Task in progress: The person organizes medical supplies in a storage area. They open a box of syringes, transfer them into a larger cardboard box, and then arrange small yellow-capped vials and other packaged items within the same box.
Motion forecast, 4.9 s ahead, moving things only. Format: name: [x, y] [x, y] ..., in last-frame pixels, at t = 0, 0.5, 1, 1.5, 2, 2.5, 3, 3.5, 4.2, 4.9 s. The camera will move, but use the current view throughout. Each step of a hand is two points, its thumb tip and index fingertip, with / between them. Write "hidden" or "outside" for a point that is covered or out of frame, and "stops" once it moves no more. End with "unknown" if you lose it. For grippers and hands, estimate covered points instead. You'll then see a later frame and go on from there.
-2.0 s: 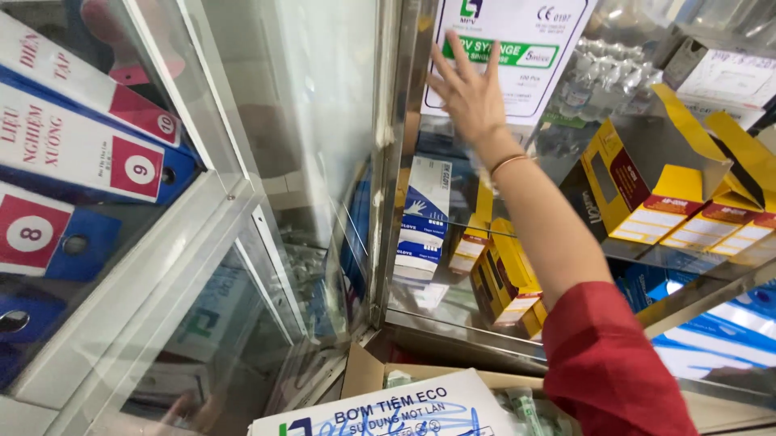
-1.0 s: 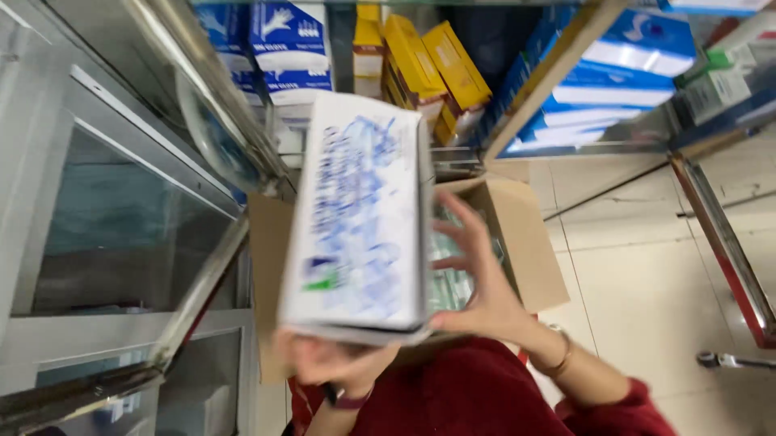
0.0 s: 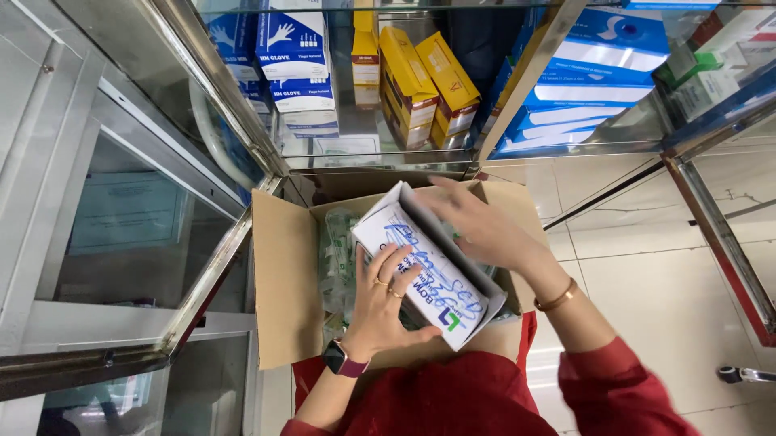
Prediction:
white syringe box with blue handwriting: [430, 266] [385, 279] [391, 226] [378, 230] [387, 230] [362, 187] [368, 197] [373, 190] [368, 190] [366, 189]
green syringe packet: hidden hidden hidden hidden hidden hidden [455, 260] [527, 190] [374, 218] [367, 213]
left hand: [440, 326]/[416, 265] [351, 302]/[308, 269] [388, 283]/[392, 265] [374, 295]/[382, 281] [359, 292]/[357, 296] [346, 242]/[339, 242] [347, 249]/[338, 248] [349, 251]/[342, 242] [342, 252]/[337, 237] [340, 249]/[333, 236]
right hand: [461, 233]/[417, 200] [445, 250]/[442, 252] [411, 273]/[408, 255] [407, 243]/[359, 209] [418, 146]/[416, 122] [464, 241]/[473, 230] [445, 270]/[459, 247] [517, 208]/[519, 207] [369, 190]/[355, 180] [434, 267]/[450, 232]

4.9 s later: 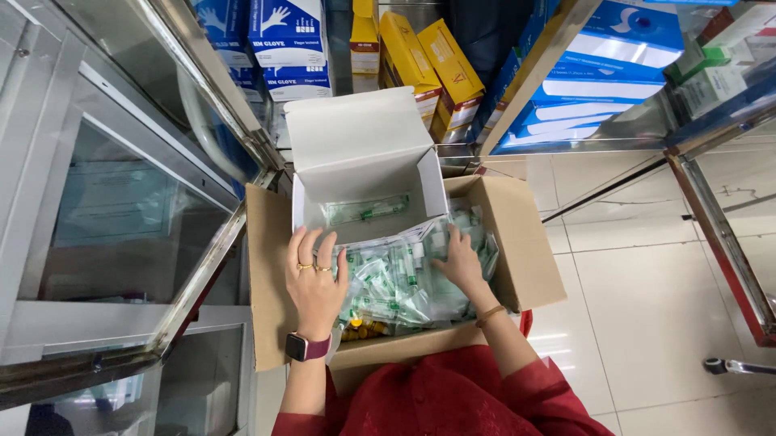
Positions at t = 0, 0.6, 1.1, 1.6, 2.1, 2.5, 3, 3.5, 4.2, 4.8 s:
white syringe box with blue handwriting: [367, 185] [363, 188] [368, 187] [361, 185] [350, 196] [339, 198] [352, 193] [373, 189] [373, 175] [373, 175]
green syringe packet: [451, 242] [419, 194] [347, 200] [360, 226] [360, 226] [360, 226] [360, 226] hidden hidden hidden
syringe packet with dark print: hidden hidden hidden hidden hidden [443, 200] [460, 169] [509, 125] outside hidden
left hand: [340, 249]/[333, 236] [340, 250]/[330, 237] [341, 255]/[334, 242] [339, 253]/[330, 240] [325, 254]/[313, 255] [313, 266]/[305, 267] [330, 258]/[320, 255] [387, 194]/[359, 162] outside outside
right hand: [435, 262]/[451, 226] [474, 209]/[469, 192] [390, 199]/[376, 190] [488, 201]/[488, 201] [487, 272]/[480, 265] [452, 206]/[449, 204] [463, 179]/[463, 183] [515, 116]/[501, 110] outside outside

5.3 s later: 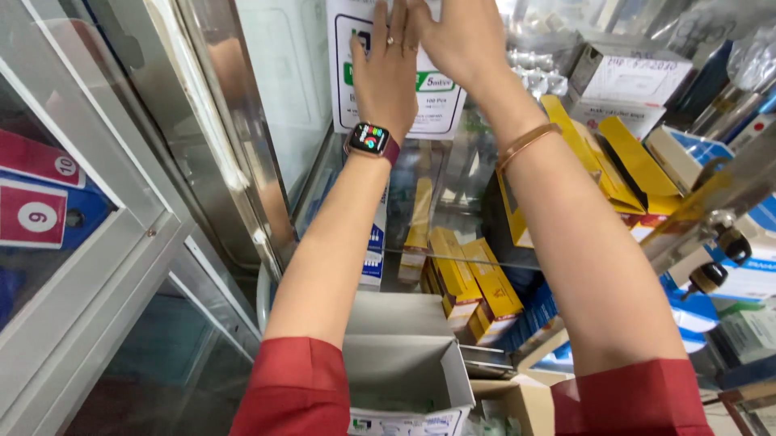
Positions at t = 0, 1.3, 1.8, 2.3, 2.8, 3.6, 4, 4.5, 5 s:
white syringe box with blue handwriting: [403, 369] [388, 386] [388, 376] [392, 377] [388, 377] [391, 378] [390, 386] [391, 382] [390, 378]
green syringe packet: hidden outside outside [417, 400] [378, 420] [378, 420] [378, 420] hidden hidden
bunch of green syringe packets: hidden hidden hidden hidden outside outside [482, 387] [372, 387] [380, 398]
left hand: [396, 74]/[406, 15] outside/[382, 397] outside/[379, 408] outside outside outside outside stops
right hand: [415, 9]/outside outside outside [476, 380]/[472, 375] outside/[502, 431] outside [532, 420]/[518, 404] [423, 391]/[404, 374] [430, 391]/[425, 385]

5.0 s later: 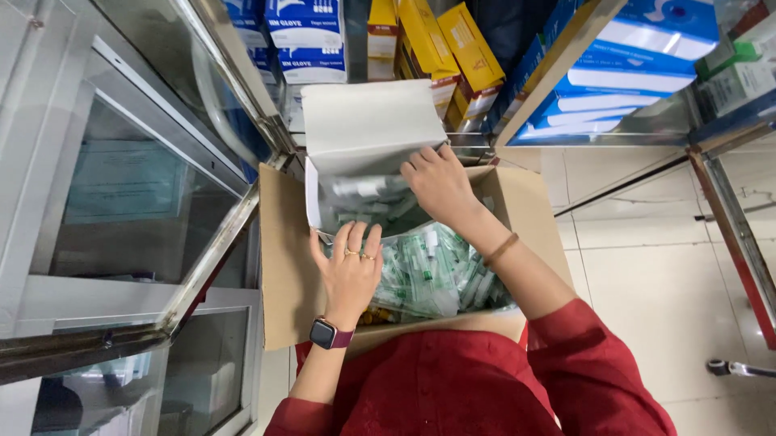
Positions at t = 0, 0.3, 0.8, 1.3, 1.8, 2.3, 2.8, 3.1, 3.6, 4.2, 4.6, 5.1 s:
bunch of green syringe packets: hidden hidden hidden hidden [473, 239] [521, 160] [385, 186] [369, 200] [369, 200] [369, 200] hidden hidden
green syringe packet: hidden hidden hidden hidden hidden hidden hidden hidden [470, 262] [514, 176] [343, 196] [364, 200]
right hand: [418, 181]/[413, 176] [416, 222]/[417, 199] [412, 203]/[403, 198] [471, 207]/[479, 214] [474, 257]/[492, 243] [506, 163]/[507, 157] [367, 179]/[359, 172] [361, 189]/[365, 151] [455, 262]/[479, 263] [484, 185]/[501, 168] [363, 207]/[360, 178] [380, 166]/[397, 156]

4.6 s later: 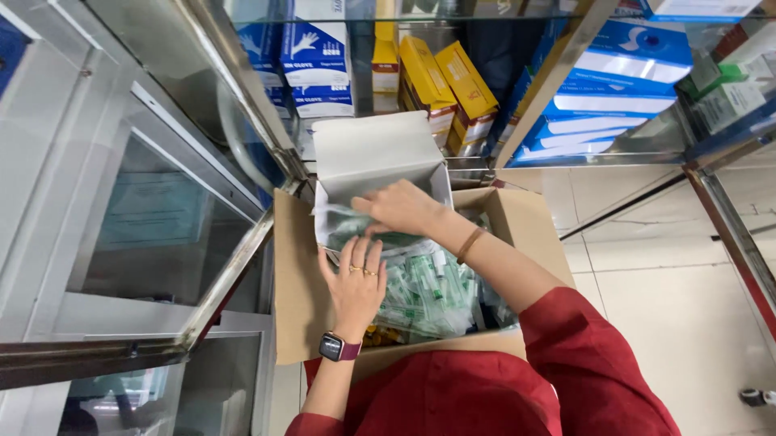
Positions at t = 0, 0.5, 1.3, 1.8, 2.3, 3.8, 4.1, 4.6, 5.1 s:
green syringe packet: [352, 220] [372, 224] [372, 224] hidden hidden hidden hidden hidden hidden
green syringe packet: hidden hidden [486, 247] [420, 186] [379, 212] [379, 212] [379, 212] [379, 212] hidden
bunch of green syringe packets: hidden hidden hidden hidden hidden [453, 269] [457, 269] [500, 165] [399, 137]
right hand: [371, 230]/[368, 203] [386, 191]/[401, 182] [492, 239]/[500, 237] [451, 190]/[460, 174] [467, 247]/[478, 248] [446, 277]/[466, 283] [459, 282]/[468, 275] [529, 207]/[535, 194] [427, 181]/[425, 173]

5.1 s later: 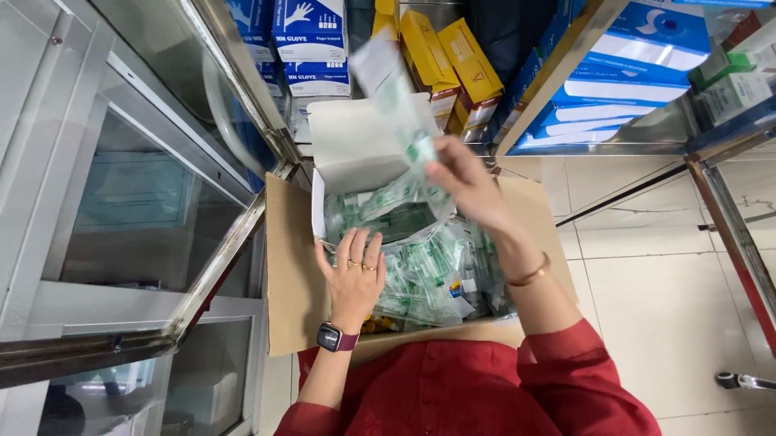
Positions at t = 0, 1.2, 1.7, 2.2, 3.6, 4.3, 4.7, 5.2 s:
bunch of green syringe packets: [398, 121] [384, 206] [384, 206] hidden hidden hidden hidden hidden
green syringe packet: hidden hidden [458, 255] [367, 204] [379, 204] hidden hidden hidden
bunch of green syringe packets: hidden hidden hidden hidden [461, 232] [443, 192] [390, 202] [375, 208]
right hand: [427, 168]/[425, 159] [431, 259]/[458, 240] [469, 262]/[479, 255] [398, 203]/[389, 171] [462, 243]/[476, 236] [465, 200]/[474, 175] [391, 215]/[390, 196] [458, 193]/[467, 190]

